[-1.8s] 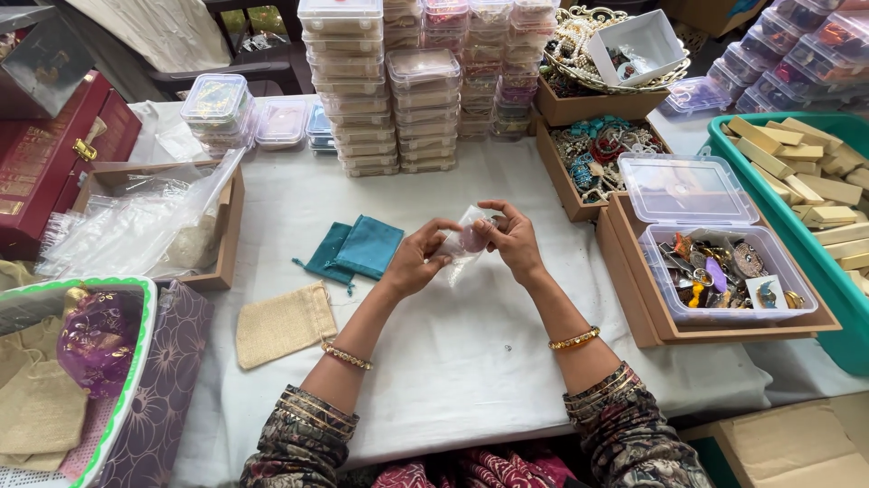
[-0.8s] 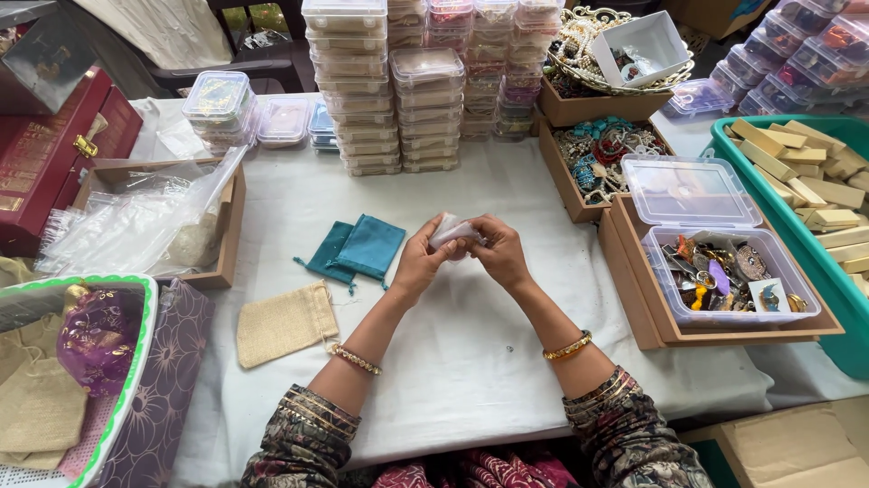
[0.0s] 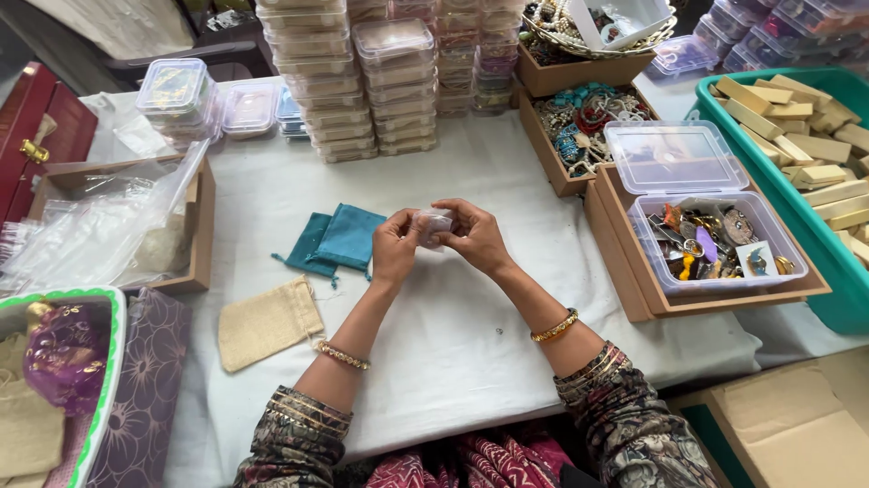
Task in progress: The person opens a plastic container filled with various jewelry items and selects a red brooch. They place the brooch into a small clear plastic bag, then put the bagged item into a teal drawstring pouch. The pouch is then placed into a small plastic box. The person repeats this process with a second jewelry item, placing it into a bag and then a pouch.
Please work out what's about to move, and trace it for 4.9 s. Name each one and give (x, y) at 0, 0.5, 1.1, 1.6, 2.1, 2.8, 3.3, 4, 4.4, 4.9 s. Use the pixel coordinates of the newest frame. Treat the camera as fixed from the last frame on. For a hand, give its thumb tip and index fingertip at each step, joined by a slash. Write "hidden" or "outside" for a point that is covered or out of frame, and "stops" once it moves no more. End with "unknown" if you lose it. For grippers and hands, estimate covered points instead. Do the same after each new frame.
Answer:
small clear plastic bag with brooch: (433, 226) (427, 226) (433, 226) (432, 218) (433, 230) (436, 225) (450, 238) (451, 233) (448, 239) (462, 247)
teal drawstring pouch: (349, 237) (349, 237) (349, 237) (349, 237) (349, 237) (352, 234) (403, 211) (415, 210) (417, 219) (431, 224)
left hand: (426, 217)/(428, 216) (417, 214)/(424, 211) (423, 219)/(429, 210) (420, 214)/(419, 208) (424, 222)/(432, 214) (340, 267)/(342, 244) (398, 223)/(392, 223) (403, 230)/(399, 209) (415, 229)/(406, 201) (423, 234)/(429, 224)
right hand: (433, 234)/(432, 207) (433, 230)/(434, 199) (430, 229)/(433, 198) (436, 218)/(440, 182) (435, 220)/(437, 213) (442, 228)/(441, 218) (451, 229)/(444, 231) (432, 233)/(433, 225) (441, 231)/(436, 226) (453, 219)/(447, 219)

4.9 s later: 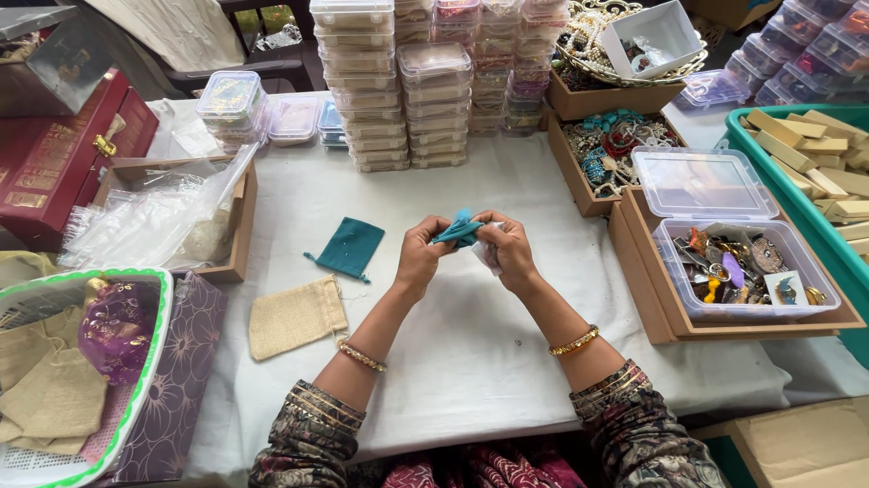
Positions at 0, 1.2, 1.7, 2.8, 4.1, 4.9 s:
small clear plastic bag with brooch: (487, 255) (501, 243) (502, 237) (499, 246) (511, 234) (480, 224)
teal drawstring pouch: (459, 230) (489, 263) (482, 257) (456, 233) (473, 232) (437, 231)
left hand: (450, 240)/(457, 231) (485, 277)/(491, 274) (483, 271)/(487, 259) (472, 248)/(464, 236) (452, 245)/(454, 234) (443, 238)/(432, 230)
right hand: (480, 227)/(475, 227) (490, 232)/(482, 232) (484, 227)/(480, 228) (478, 227)/(482, 237) (502, 203)/(502, 210) (491, 223)/(491, 199)

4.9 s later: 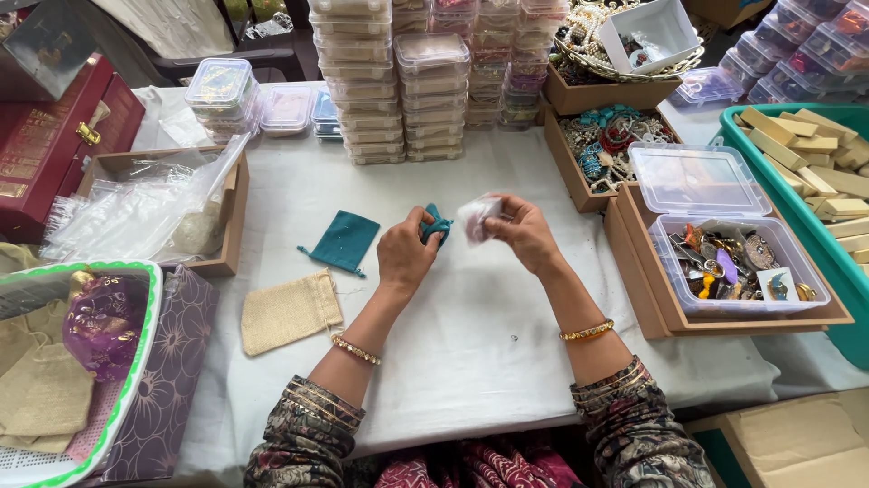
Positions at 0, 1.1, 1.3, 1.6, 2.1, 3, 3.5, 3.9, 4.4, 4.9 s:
small clear plastic bag with brooch: (478, 218) (469, 245) (473, 237) (475, 229) (471, 220) (469, 215) (453, 224) hidden hidden hidden
teal drawstring pouch: (434, 225) (452, 224) (454, 224) (450, 211) (449, 203) (445, 203) (439, 236) (438, 250) (444, 251) (449, 237)
left hand: (440, 232)/(429, 224) (447, 232)/(441, 230) (451, 240)/(447, 230) (456, 238)/(454, 230) (447, 237)/(453, 224) (459, 238)/(450, 207) (434, 222)/(436, 202) (443, 227)/(440, 227) (442, 220)/(438, 222) (457, 253)/(449, 221)
right hand: (489, 218)/(489, 193) (468, 240)/(460, 220) (473, 230)/(468, 217) (474, 220)/(474, 213) (466, 222)/(472, 205) (464, 223)/(473, 200) (460, 229)/(474, 186) (455, 240)/(457, 195) (458, 231)/(459, 197) (466, 232)/(463, 194)

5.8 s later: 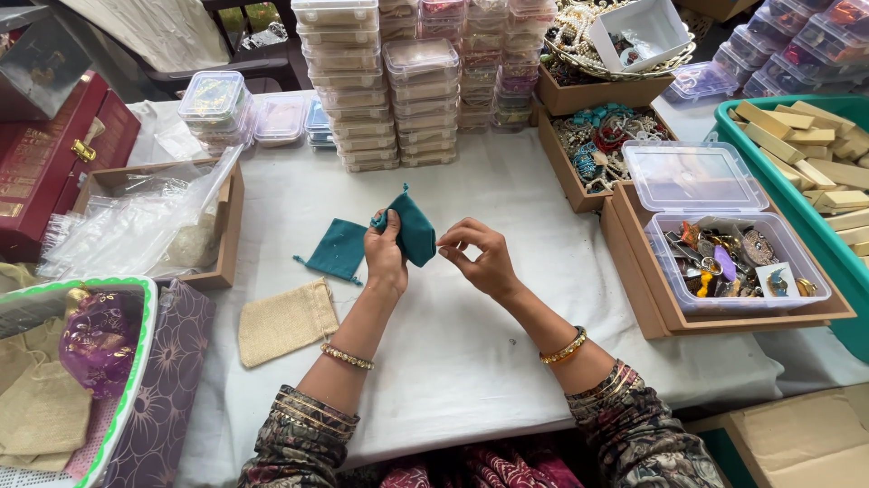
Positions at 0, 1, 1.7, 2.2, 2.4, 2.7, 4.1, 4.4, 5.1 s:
teal drawstring pouch: (411, 229) (423, 237) (419, 231) (428, 230) stops
left hand: (391, 209)/(397, 213) (427, 227)/(415, 225) (416, 219)/(409, 222) (418, 218)/(413, 222) (417, 218)/(414, 221) (412, 215)/(410, 216) (423, 221)/(417, 223) (427, 222)/(421, 225) (423, 220)/(417, 218)
right hand: (438, 251)/(438, 243) (447, 249)/(452, 247) (448, 246)/(445, 236) (455, 232)/(459, 232) (456, 230)/(461, 231) (470, 222)/(470, 224) (454, 244)/(454, 237) (456, 243)/(460, 243) (482, 217)/(475, 210)

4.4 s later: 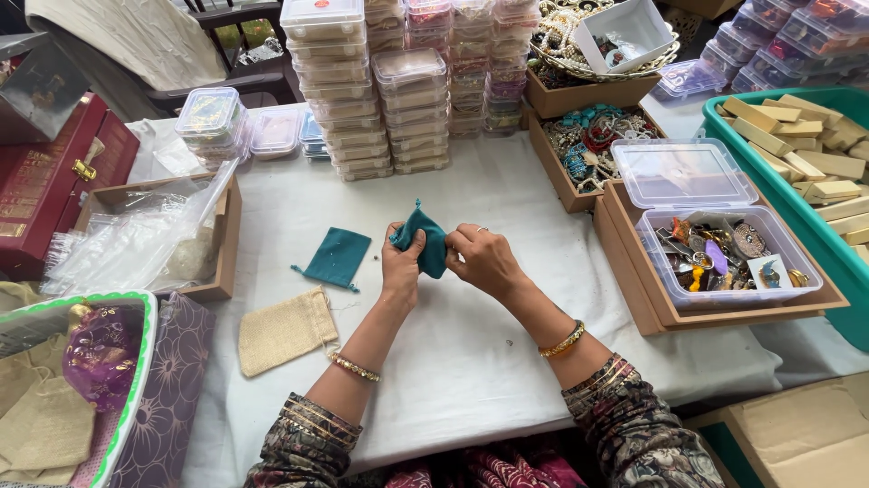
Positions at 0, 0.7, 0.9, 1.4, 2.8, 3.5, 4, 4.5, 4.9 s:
teal drawstring pouch: (424, 241) (423, 237) (428, 240) (425, 245) (437, 252) (446, 248) (450, 253) (492, 207) (517, 182)
left hand: (421, 227)/(415, 230) (417, 225)/(411, 223) (431, 229)/(421, 219) (430, 234)/(415, 232) (435, 240)/(433, 229) (436, 235)/(433, 233) (440, 262)/(438, 252) (446, 237)/(432, 216) (451, 243)/(433, 223)
right hand: (450, 247)/(453, 246) (475, 220)/(467, 213) (444, 250)/(444, 212) (439, 262)/(437, 214) (449, 241)/(447, 222) (452, 238)/(456, 236) (457, 261)/(454, 256) (481, 208)/(491, 205) (510, 194)/(517, 198)

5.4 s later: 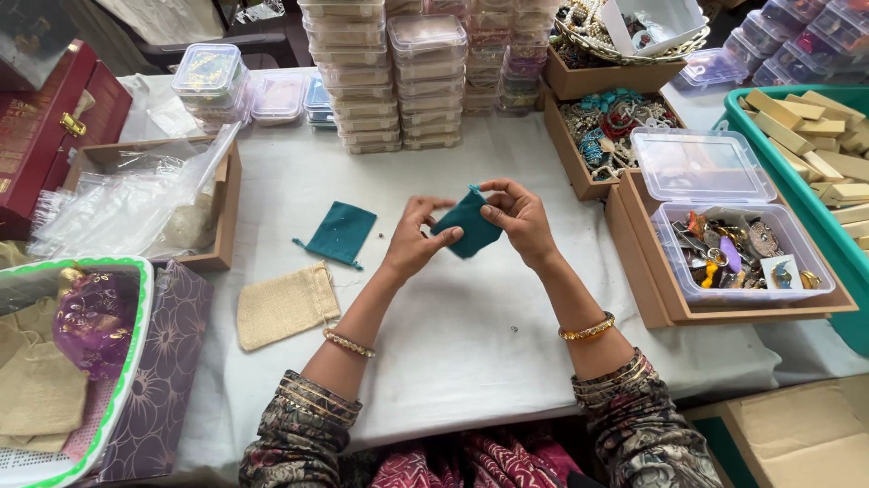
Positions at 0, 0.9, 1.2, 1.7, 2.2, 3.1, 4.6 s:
teal drawstring pouch: (468, 225) (459, 242) (458, 245) (456, 245) (459, 236) (447, 225) (449, 216)
left hand: (460, 231)/(449, 203) (452, 247)/(456, 219) (453, 250)/(453, 219) (450, 237)/(441, 231) (452, 228)/(445, 221) (438, 219)/(431, 220) outside
right hand: (481, 207)/(480, 193) (457, 242)/(460, 217) (464, 247)/(465, 231) (457, 250)/(451, 223) (456, 247)/(454, 210) (447, 231)/(448, 220) (452, 218)/(459, 209)

